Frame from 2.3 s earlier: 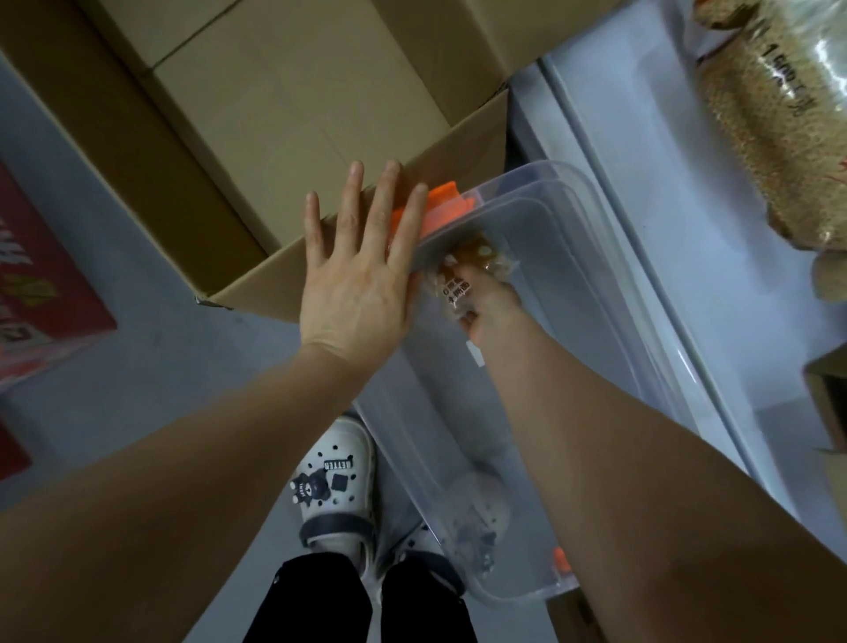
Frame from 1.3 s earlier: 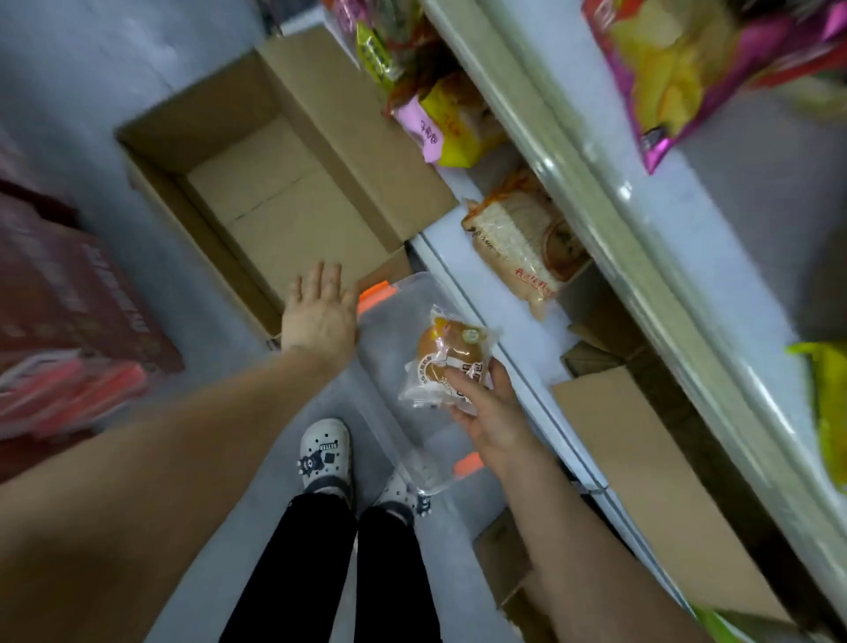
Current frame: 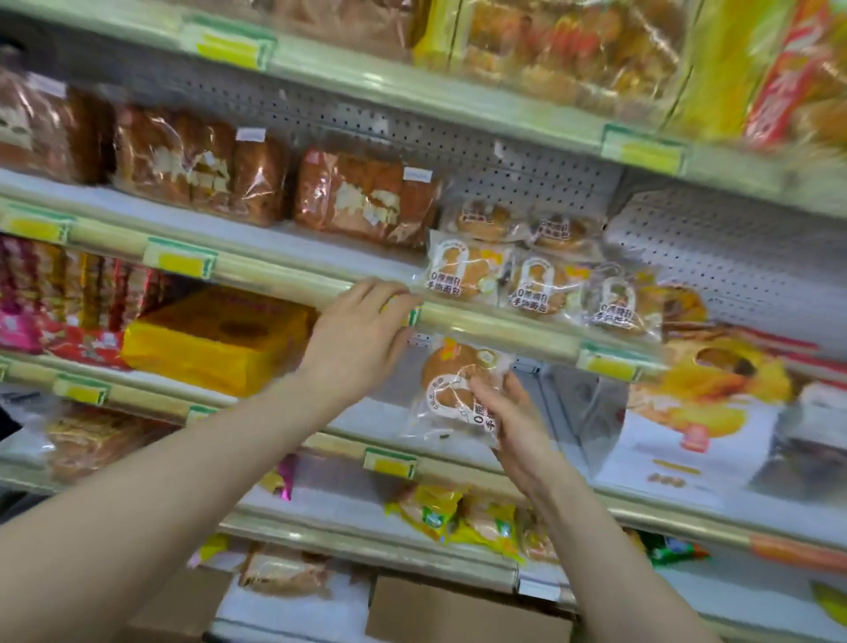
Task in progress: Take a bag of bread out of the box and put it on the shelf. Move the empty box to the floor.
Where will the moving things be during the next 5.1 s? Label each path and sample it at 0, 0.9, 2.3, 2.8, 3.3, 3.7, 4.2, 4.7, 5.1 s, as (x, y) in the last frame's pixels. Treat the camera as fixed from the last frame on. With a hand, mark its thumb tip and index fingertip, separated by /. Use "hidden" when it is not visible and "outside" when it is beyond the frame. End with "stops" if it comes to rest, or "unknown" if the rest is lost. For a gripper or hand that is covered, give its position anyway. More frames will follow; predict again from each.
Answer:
small clear bag of bread: (459, 390) (711, 261) (646, 245) (650, 247) (659, 261) hidden hidden hidden hidden
left hand: (404, 328)/(410, 302) (594, 285)/(590, 219) (585, 284)/(569, 235) (581, 287)/(554, 246) (587, 344)/(569, 305) (561, 501)/(548, 467) outside/(566, 634) outside outside
right hand: (462, 381)/(476, 362) (695, 258)/(736, 247) (610, 280)/(619, 253) (613, 283)/(623, 258) (627, 347)/(639, 314) (615, 537)/(611, 499) outside outside outside

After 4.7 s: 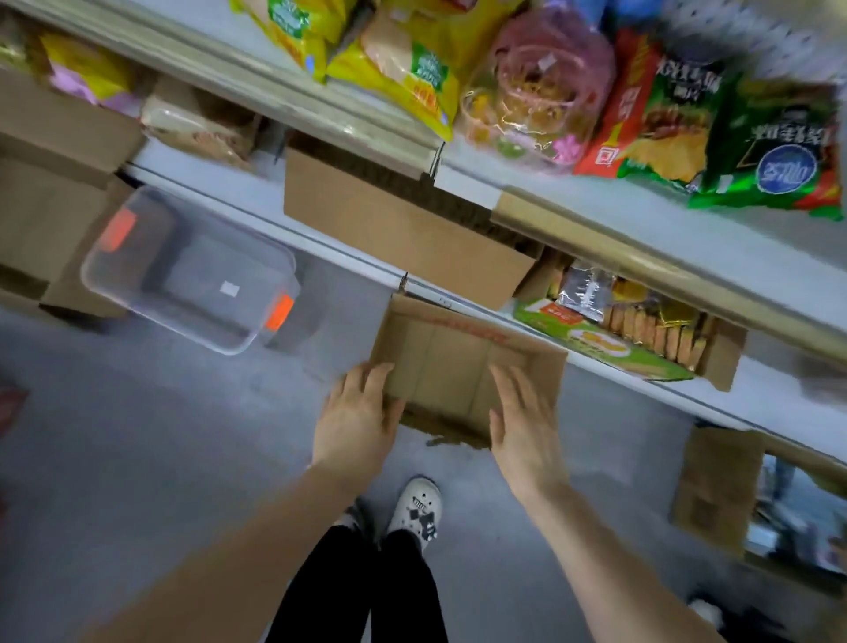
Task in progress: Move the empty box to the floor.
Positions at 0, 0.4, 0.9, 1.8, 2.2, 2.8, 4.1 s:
torn-edged cardboard box with red print: (461, 374) (461, 374) (446, 384) (331, 396) (170, 451) outside hidden
left hand: (399, 400)/(387, 375) (400, 421)/(387, 409) (416, 426)/(403, 444) (283, 453)/(231, 443) (88, 530)/(93, 504) outside unknown
right hand: (496, 415)/(496, 368) (490, 369)/(478, 330) (497, 344)/(493, 334) (407, 346)/(411, 342) (280, 353)/(286, 339) outside unknown

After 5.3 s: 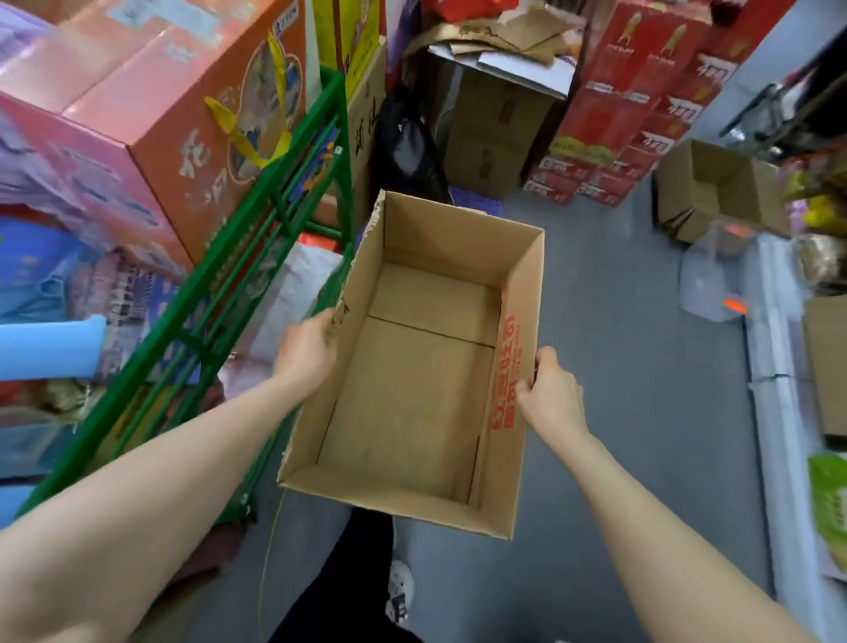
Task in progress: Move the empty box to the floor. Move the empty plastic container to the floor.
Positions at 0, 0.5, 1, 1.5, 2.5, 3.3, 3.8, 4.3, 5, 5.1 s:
torn-edged cardboard box with red print: (417, 369) (357, 481) (330, 476) (323, 459) (407, 417) stops
left hand: (323, 340)/(340, 313) (281, 459)/(291, 430) (267, 476)/(276, 447) (274, 467)/(274, 439) (415, 406)/(426, 388) (838, 317)/outside outside outside outside outside
right hand: (529, 379)/(532, 370) (438, 490)/(440, 477) (383, 481)/(387, 476) (377, 486)/(378, 480) (515, 431)/(523, 407) outside outside outside outside outside

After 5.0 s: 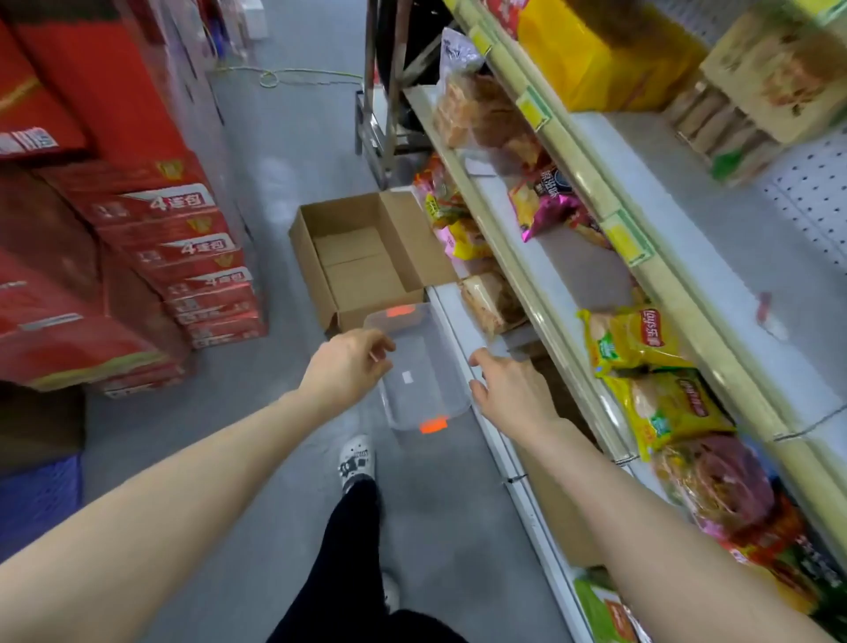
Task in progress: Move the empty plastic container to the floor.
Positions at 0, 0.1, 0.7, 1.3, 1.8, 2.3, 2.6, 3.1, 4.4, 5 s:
clear plastic container with orange latches: (417, 367) (417, 367) (417, 367) (412, 364) (403, 357) (355, 341) (306, 381) outside hidden hidden
left hand: (383, 362)/(388, 351) (385, 340)/(391, 328) (385, 344)/(380, 328) (381, 374)/(368, 361) (363, 371)/(353, 356) (298, 377)/(285, 359) (237, 455)/(206, 439) outside unknown
right hand: (476, 378)/(474, 361) (471, 359)/(469, 341) (456, 342)/(452, 324) (452, 361)/(455, 346) (451, 349)/(448, 341) (414, 316)/(409, 306) (359, 323)/(361, 312) (176, 531)/(168, 508) unknown

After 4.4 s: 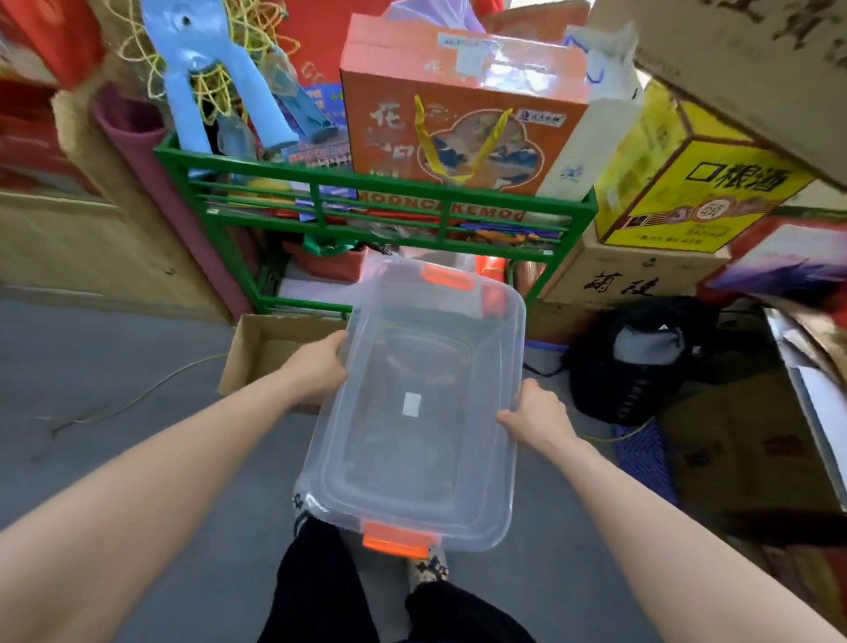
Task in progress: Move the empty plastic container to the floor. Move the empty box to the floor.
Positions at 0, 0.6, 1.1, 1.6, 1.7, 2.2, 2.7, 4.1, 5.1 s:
clear plastic container with orange latches: (417, 403) (417, 344) (464, 352) (448, 371) (440, 370) (434, 366) (447, 346) hidden hidden
left hand: (341, 372)/(347, 334) (392, 301)/(410, 282) (449, 309)/(467, 301) (430, 343)/(451, 328) (421, 340)/(446, 329) (421, 351)/(439, 338) (458, 369)/(471, 370) outside outside
right hand: (505, 413)/(523, 402) (462, 397)/(477, 406) (464, 409)/(474, 413) (434, 410)/(442, 416) (426, 408)/(433, 413) (423, 402)/(430, 412) (469, 408)/(475, 406) outside outside

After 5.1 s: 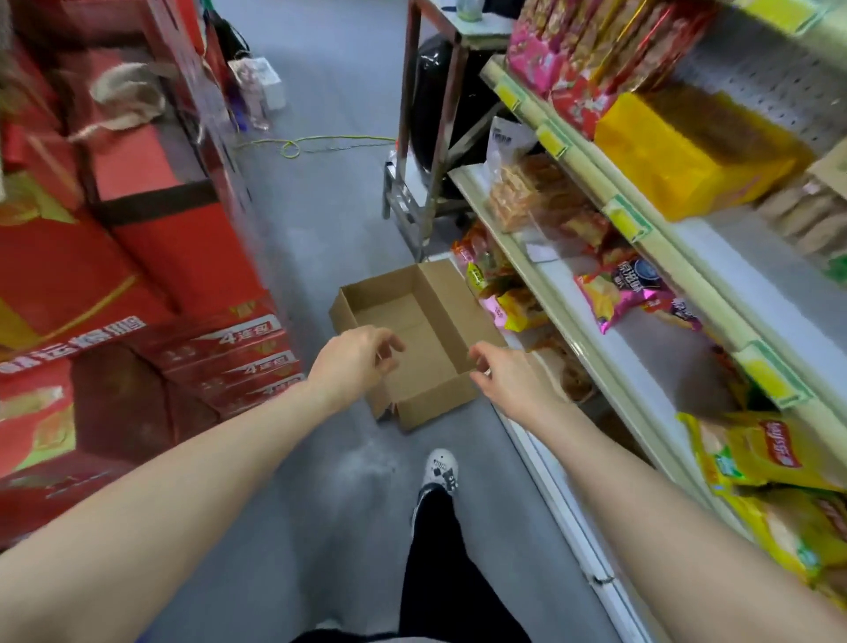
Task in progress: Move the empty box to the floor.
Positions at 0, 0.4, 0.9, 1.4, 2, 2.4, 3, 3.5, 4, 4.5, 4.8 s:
large plain cardboard box with flaps: (413, 338) (413, 338) (413, 338) (404, 333) (402, 336) (410, 329) (425, 340) (433, 406) (450, 636) outside outside
left hand: (392, 358)/(399, 351) (408, 299)/(411, 294) (393, 317)/(389, 310) (378, 355)/(361, 344) (362, 354)/(356, 349) (359, 334)/(350, 312) (348, 341)/(337, 295) (311, 419)/(312, 343) outside outside unknown
right hand: (472, 373)/(471, 359) (473, 296)/(470, 289) (448, 311)/(445, 302) (449, 330)/(450, 311) (451, 328)/(455, 309) (472, 318)/(470, 306) (510, 318)/(511, 302) (565, 413)/(566, 367) outside/(663, 613) outside unknown

